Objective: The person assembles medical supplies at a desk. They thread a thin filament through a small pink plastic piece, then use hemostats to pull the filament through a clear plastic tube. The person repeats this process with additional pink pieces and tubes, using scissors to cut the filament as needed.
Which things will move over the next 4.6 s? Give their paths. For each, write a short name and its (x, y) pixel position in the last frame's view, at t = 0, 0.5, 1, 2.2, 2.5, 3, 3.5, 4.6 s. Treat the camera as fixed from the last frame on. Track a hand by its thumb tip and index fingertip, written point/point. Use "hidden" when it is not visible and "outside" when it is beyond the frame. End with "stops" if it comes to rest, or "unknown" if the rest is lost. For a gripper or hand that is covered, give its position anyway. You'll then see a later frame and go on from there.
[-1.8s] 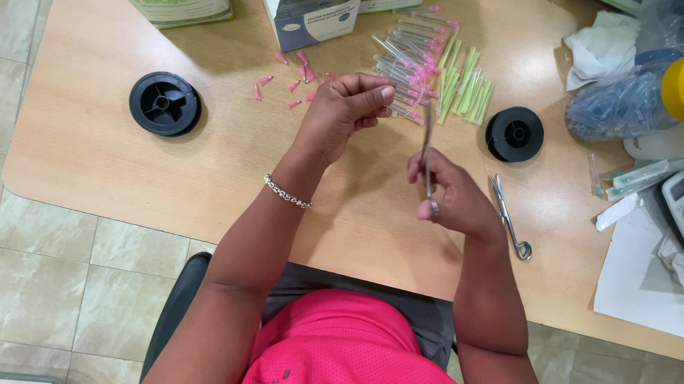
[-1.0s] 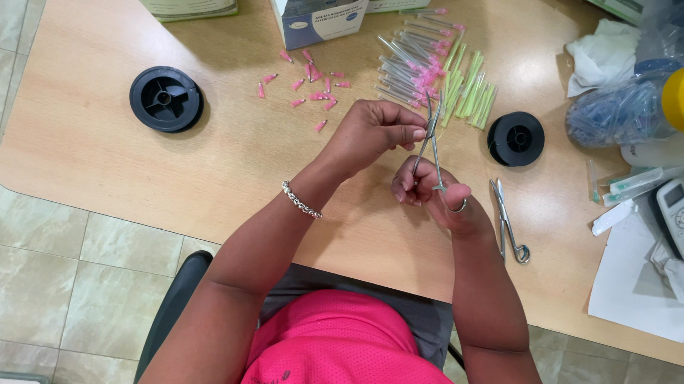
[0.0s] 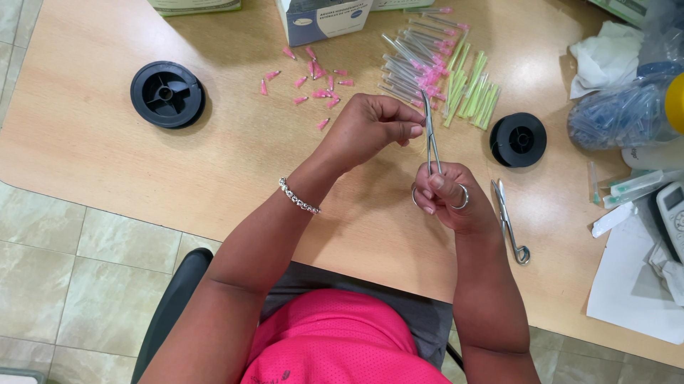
needle with yellow filament: (430, 126) (430, 117) (444, 133) (436, 129) (442, 136) (442, 135) (433, 127) (431, 130)
right hand: (430, 176)/(427, 195) (466, 189)/(408, 188) (476, 177)/(411, 189) (460, 165)/(430, 194) (476, 174)/(420, 198) (467, 170)/(422, 198) (483, 169)/(418, 192) (469, 169)/(426, 197)

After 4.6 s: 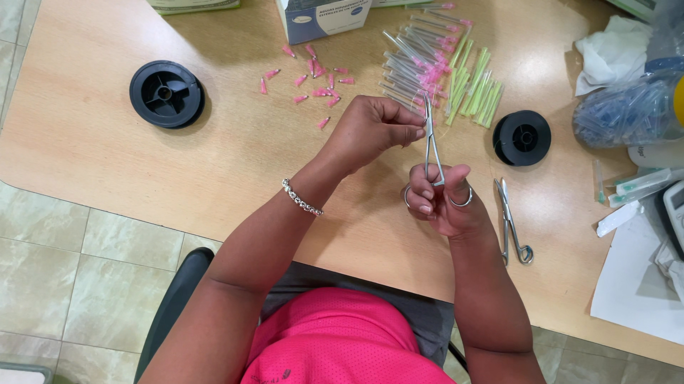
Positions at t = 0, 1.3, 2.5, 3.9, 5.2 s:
steel hemostat: (432, 149) (434, 161) (427, 165) (405, 196) (410, 199)
needle with yellow filament: (432, 129) (418, 110) (415, 125) (413, 112) (441, 151)
left hand: (423, 135)/(424, 121) (410, 112)/(409, 96) (410, 132)/(411, 118) (411, 116)/(411, 105) (434, 161)/(436, 152)
right hand: (471, 168)/(427, 196) (410, 200)/(429, 197) (403, 204)/(427, 204) (422, 231)/(415, 172) (454, 138)/(455, 138)

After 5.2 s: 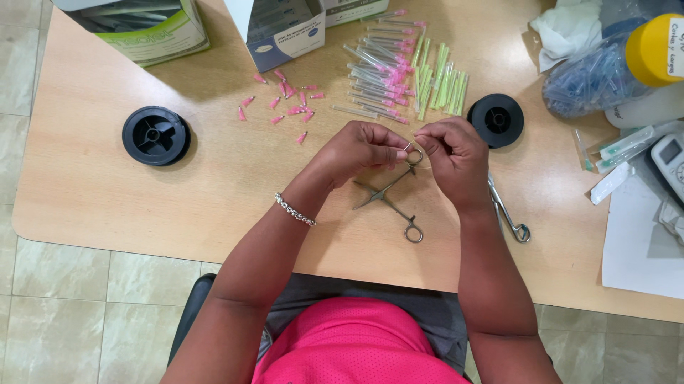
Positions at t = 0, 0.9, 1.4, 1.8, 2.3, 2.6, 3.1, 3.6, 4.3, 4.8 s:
needle with yellow filament: (409, 146) (417, 142) (398, 118) (416, 158) (404, 112) (417, 160) (408, 119) (420, 154) (413, 129) (407, 127)
left hand: (406, 158)/(408, 149) (406, 154)/(416, 135) (397, 132)/(405, 105) (405, 172)/(420, 153) (400, 132)/(404, 103) (405, 173)/(420, 154) (402, 138)/(410, 114) (409, 171)/(422, 151) (410, 142)/(414, 122) (408, 139)/(412, 121)
right hand: (417, 132)/(418, 132) (425, 136)/(424, 135) (396, 155)/(397, 152) (434, 131)/(434, 131) (400, 154)/(404, 155) (428, 137)/(431, 134) (399, 150)/(405, 151) (429, 135)/(430, 137) (425, 133)/(418, 138) (410, 145)/(410, 148)

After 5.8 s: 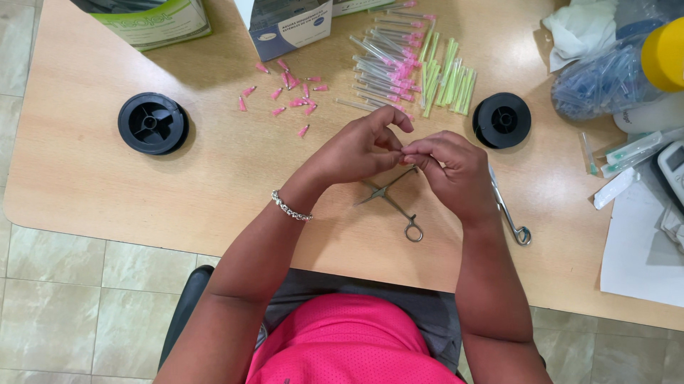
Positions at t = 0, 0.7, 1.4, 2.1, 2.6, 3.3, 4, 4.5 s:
needle with yellow filament: (403, 153) (410, 149) (414, 152) (400, 145) (400, 146) (434, 130) (419, 134) (416, 134)
clear plastic tube: (357, 105) (357, 105) (357, 105) (357, 105) (357, 105) (361, 107) (393, 130) (396, 133)
left hand: (398, 159)/(411, 134) (406, 145)/(412, 122) (411, 144)/(415, 124) (395, 155)/(398, 135) (396, 155)/(400, 130) (347, 98)/(346, 98) (391, 130)/(394, 126) (393, 133)/(396, 131)
right hand: (404, 154)/(406, 148) (412, 140)/(417, 134) (399, 153)/(403, 120) (402, 148)/(402, 143) (402, 144)/(402, 144) (446, 128)/(447, 132) (431, 130)/(433, 133) (428, 131)/(430, 133)

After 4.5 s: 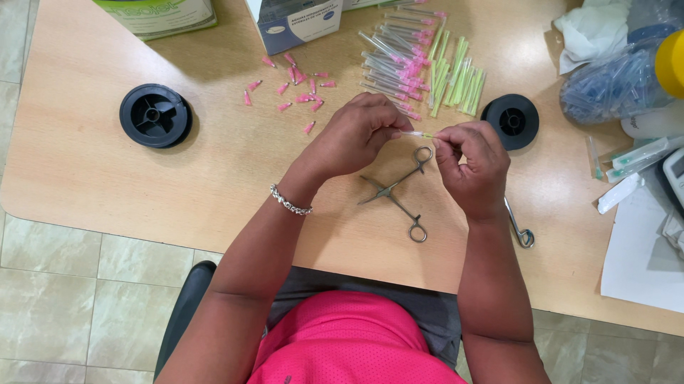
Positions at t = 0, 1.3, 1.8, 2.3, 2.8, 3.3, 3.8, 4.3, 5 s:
needle with yellow filament: (426, 135) (417, 151) (420, 141) (425, 146) (427, 137) (429, 145) (426, 154) stops
clear plastic tube: (404, 133) (401, 141) (403, 135) (406, 137) (408, 133) (407, 140) (411, 146) stops
left hand: (402, 133)/(405, 131) (418, 149)/(413, 149) (412, 139)/(422, 128) (416, 145)/(431, 122) (413, 133)/(427, 128) (423, 148)/(426, 144) (421, 155)/(422, 153) (424, 157)/(428, 152) (425, 156)/(430, 150)
right hand: (438, 133)/(440, 135) (425, 145)/(424, 148) (433, 137)/(431, 138) (421, 148)/(431, 131) (425, 148)/(447, 115) (427, 153)/(442, 125) (424, 156)/(429, 148) (421, 161)/(432, 144) (428, 150)/(434, 148)

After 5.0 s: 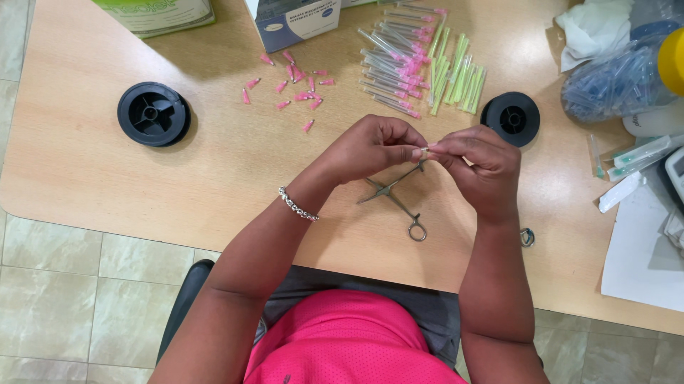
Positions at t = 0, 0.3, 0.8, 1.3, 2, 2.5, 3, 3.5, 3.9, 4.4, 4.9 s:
needle with yellow filament: (425, 150) (430, 141) (421, 132) (413, 130) (405, 130) (448, 101) hidden hidden hidden hidden hidden
clear plastic tube: (408, 146) (411, 140) (405, 130) (407, 128) (405, 130) (448, 101) hidden hidden hidden hidden hidden
needle with pink hub: (410, 112) (410, 112) (410, 112) (410, 112) (410, 112) (410, 112) (408, 112) (418, 124) (421, 134) (422, 132) (402, 131)
clear plastic needle cap: (392, 105) (392, 105) (392, 105) (392, 105) (392, 105) (392, 105) (393, 108) (409, 123) (397, 120) (385, 116) (373, 113)
left hand: (425, 154)/(429, 148) (426, 149)/(433, 142) (419, 142)/(422, 133) (419, 141)/(425, 124) (413, 111)/(416, 108) (380, 85)/(379, 78) (389, 116)/(388, 109) (408, 137)/(407, 134) (411, 140)/(407, 145) (405, 141)/(409, 147) (374, 114)/(372, 108)
right hand: (427, 148)/(434, 146) (430, 139)/(440, 135) (422, 132)/(427, 127) (423, 132)/(428, 130) (394, 156)/(394, 149) (454, 108)/(454, 98) (415, 118)/(421, 108) (416, 125)/(425, 129) (422, 131)/(431, 155) (420, 126)/(432, 150) (410, 134)/(425, 137)

